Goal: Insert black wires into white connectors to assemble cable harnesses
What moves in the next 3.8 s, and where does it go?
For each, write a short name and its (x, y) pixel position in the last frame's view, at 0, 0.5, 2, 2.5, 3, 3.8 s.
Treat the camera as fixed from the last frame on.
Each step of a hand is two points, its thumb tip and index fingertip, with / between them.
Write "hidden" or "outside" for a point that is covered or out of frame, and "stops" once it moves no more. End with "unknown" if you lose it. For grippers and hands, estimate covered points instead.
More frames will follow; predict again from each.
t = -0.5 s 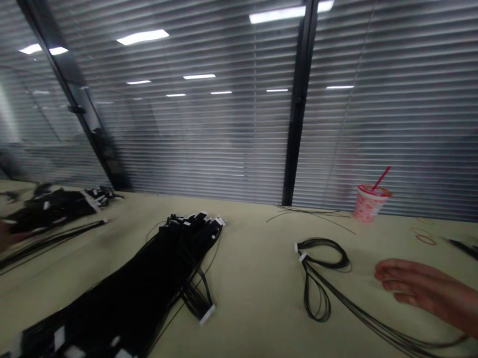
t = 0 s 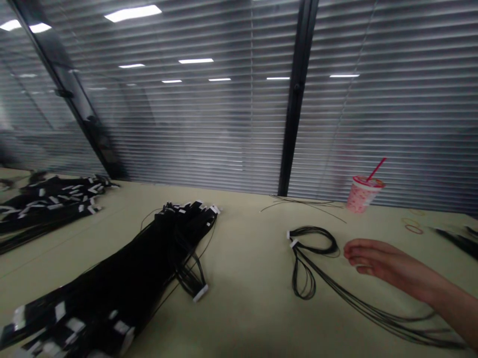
looped black wire harness with white connectors and loose ends: (308, 255) (308, 255) (310, 243) (313, 244) (306, 251) (304, 254)
right hand: (359, 251)/(348, 250) (331, 258)/(329, 257) (314, 233)/(310, 229) (321, 231)/(316, 227) (311, 242)/(308, 240) (308, 245)/(304, 244)

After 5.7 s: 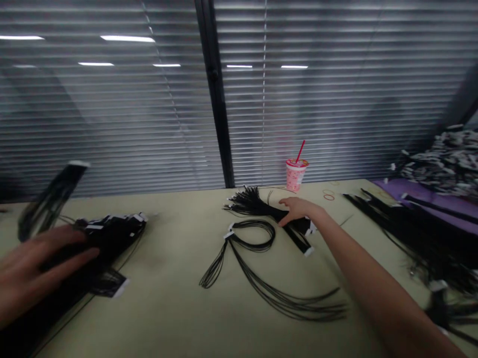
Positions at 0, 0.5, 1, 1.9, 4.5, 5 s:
slim bundle of black wires with white connectors: (273, 211) (271, 212) (277, 189) (299, 152) hidden hidden
single thin black wire: hidden hidden (314, 227) (289, 195) (274, 192) (256, 194)
right hand: (280, 227)/(280, 205) (289, 229)/(286, 214) (292, 188)/(294, 184) (337, 147)/(337, 147) unknown

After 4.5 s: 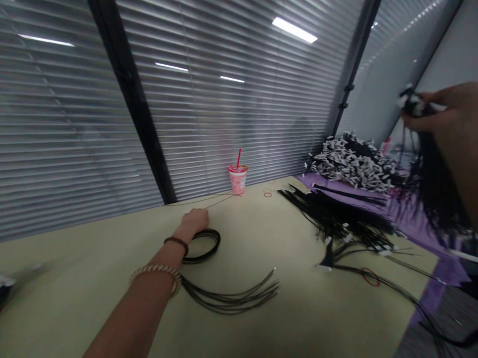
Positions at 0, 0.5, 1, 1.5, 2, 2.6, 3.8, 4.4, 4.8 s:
looped black wire harness with white connectors and loose ends: (200, 261) (200, 261) (200, 261) (176, 270) (166, 269) (162, 276) (157, 279) (150, 268) (134, 261)
single thin black wire: (220, 201) (201, 206) stops
left hand: (209, 220)/(207, 216) (177, 228)/(175, 221) unknown

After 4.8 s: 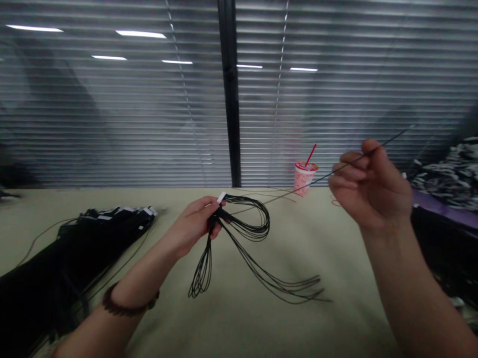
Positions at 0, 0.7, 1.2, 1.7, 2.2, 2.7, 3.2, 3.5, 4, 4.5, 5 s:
looped black wire harness with white connectors and loose ends: (230, 227) (243, 251) (244, 252) (243, 251) (245, 254) (245, 254) (242, 246) (234, 234) (243, 229) (243, 225) (242, 221)
left hand: (223, 204)/(226, 205) (238, 217)/(241, 224) (237, 216)/(241, 223) (238, 216)/(242, 225) (243, 218)/(244, 229) (243, 219)/(245, 230) (235, 209)/(237, 221) (226, 204)/(231, 212) (236, 210)/(243, 216) (233, 204)/(237, 207) (230, 202)/(237, 203)
right hand: (364, 153)/(343, 157) (259, 229)/(258, 234) (258, 227)/(258, 232) (257, 225)/(258, 234) (254, 226)/(257, 232) (253, 229)/(256, 234) (254, 222)/(256, 215) (268, 207)/(270, 208) (280, 193)/(282, 193) (264, 213)/(259, 210) (244, 230)/(238, 231)

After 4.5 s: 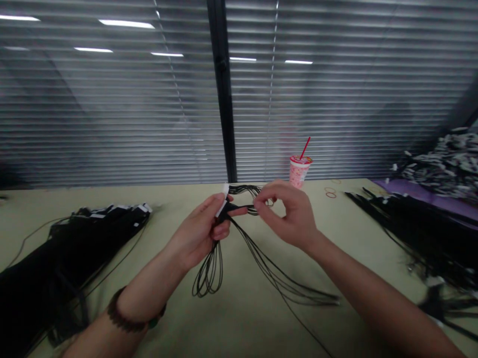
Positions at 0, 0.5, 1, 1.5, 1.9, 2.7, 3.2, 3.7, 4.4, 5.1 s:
looped black wire harness with white connectors and loose ends: (236, 217) (236, 213) (232, 210) (227, 212) (241, 231) (242, 240) (241, 240) (243, 240) (241, 238) (240, 236)
left hand: (227, 197)/(231, 201) (223, 196)/(231, 197) (218, 192)/(224, 194) (216, 195)/(221, 201) (230, 202)/(234, 213) (235, 207)/(237, 220) (236, 207)/(239, 221) (239, 210)/(242, 227) (240, 209)/(242, 225) (238, 216)/(241, 228)
right hand: (257, 205)/(253, 203) (238, 222)/(232, 224) (253, 221)/(240, 214) (387, 139)/(379, 135) (270, 192)/(265, 194) (249, 217)/(251, 228) (249, 218)/(250, 227) (247, 220)/(251, 229) (247, 218)/(246, 224) (258, 217)/(263, 212)

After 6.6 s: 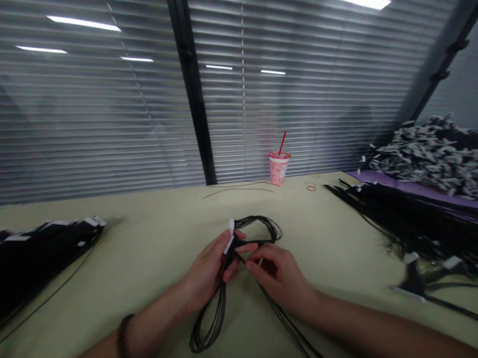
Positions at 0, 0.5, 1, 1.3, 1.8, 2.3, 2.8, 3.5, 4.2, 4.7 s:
looped black wire harness with white connectors and loose ends: (239, 255) (243, 253) (241, 250) (241, 246) (246, 258) (241, 255) (236, 252) (243, 264) (253, 288) (253, 288)
left hand: (232, 232)/(244, 237) (235, 238)/(248, 240) (234, 234)/(245, 240) (234, 236)/(245, 239) (244, 243)/(251, 240) (237, 237)/(248, 241) (232, 232)/(242, 236) (237, 237)/(244, 249) (249, 249)/(252, 271) (250, 250)/(253, 272)
right hand: (251, 264)/(249, 268) (253, 265)/(240, 272) (254, 267)/(243, 268) (251, 262)/(245, 265) (253, 263)/(243, 269) (253, 258)/(243, 261) (279, 220)/(274, 232) (373, 142)/(370, 144) (256, 260)/(253, 271) (259, 261)/(256, 264)

